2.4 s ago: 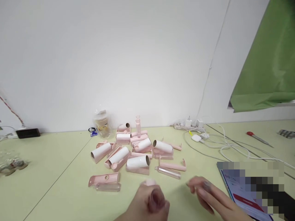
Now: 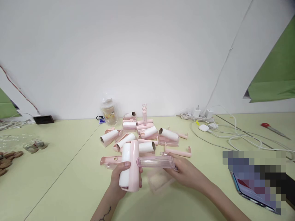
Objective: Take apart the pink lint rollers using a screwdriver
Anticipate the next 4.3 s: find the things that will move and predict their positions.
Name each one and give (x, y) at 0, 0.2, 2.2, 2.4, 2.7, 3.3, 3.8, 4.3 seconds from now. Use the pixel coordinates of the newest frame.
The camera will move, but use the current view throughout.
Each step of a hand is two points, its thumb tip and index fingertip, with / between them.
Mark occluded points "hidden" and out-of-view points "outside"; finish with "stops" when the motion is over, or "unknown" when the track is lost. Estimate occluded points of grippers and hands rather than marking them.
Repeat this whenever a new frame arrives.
clear-handled screwdriver: (175, 168) hidden hidden hidden hidden (209, 188) (213, 186) hidden
pink lint roller frame with long clear handle: (136, 164) (135, 164) (181, 203) (185, 208) (189, 206) (200, 179) (195, 176) (195, 176)
white lint roll: (125, 165) (125, 165) (165, 200) (168, 203) (170, 198) (177, 170) (157, 160) (149, 159)
round pink end cap: hidden hidden hidden hidden hidden (190, 195) (173, 206) hidden
left hand: (131, 163)/(138, 167) (131, 162)/(138, 166) (183, 210)/(172, 191) (191, 220)/(177, 198) (190, 207)/(178, 195) (187, 161)/(178, 160) (160, 148)/(158, 150) (148, 151)/(145, 147)
right hand: (165, 164)/(166, 170) (164, 170)/(164, 168) unknown

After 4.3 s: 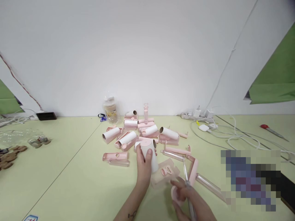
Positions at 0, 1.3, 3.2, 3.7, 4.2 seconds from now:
clear-handled screwdriver: hidden (189, 152) (183, 165) stops
pink lint roller frame with long clear handle: (194, 172) hidden hidden hidden (161, 198)
white lint roll: (149, 156) (157, 160) (146, 157) stops
left hand: (149, 147)/(146, 144) (162, 167)/(161, 156) unknown

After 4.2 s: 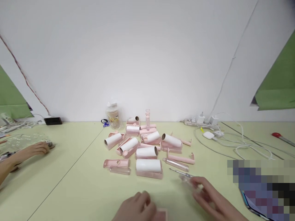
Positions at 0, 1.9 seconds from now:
pink lint roller with looped handle: (148, 125) (178, 192)
left hand: (152, 200)/(147, 201) (167, 210)/(164, 183)
right hand: (191, 192)/(185, 185) (191, 182)/(183, 171)

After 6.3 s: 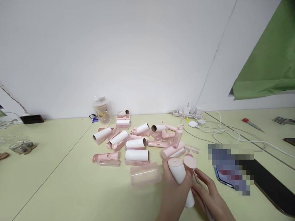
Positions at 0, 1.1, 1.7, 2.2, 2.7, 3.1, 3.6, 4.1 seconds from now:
clear-handled screwdriver: hidden (170, 159) (166, 156) (185, 152) (158, 165) (145, 172) (229, 165) (195, 184)
pink lint roller frame with looped handle: (191, 175) (204, 190) (204, 190) (204, 190) (204, 190) (204, 190) (204, 190) (191, 192)
white lint roll: (182, 182) (147, 158) (147, 160) (144, 157) (142, 155) (133, 150) (151, 174) (125, 173)
translucent pink roller cover: (146, 175) (146, 175) (146, 175) (146, 175) (146, 175) (146, 175) (155, 179) (128, 180)
left hand: (189, 170)/(178, 162) (152, 162)/(154, 151) (150, 163)/(152, 153) (150, 159)/(146, 152) (149, 154)/(143, 146) (137, 146)/(132, 137) (153, 180)/(156, 167) (123, 178)/(130, 166)

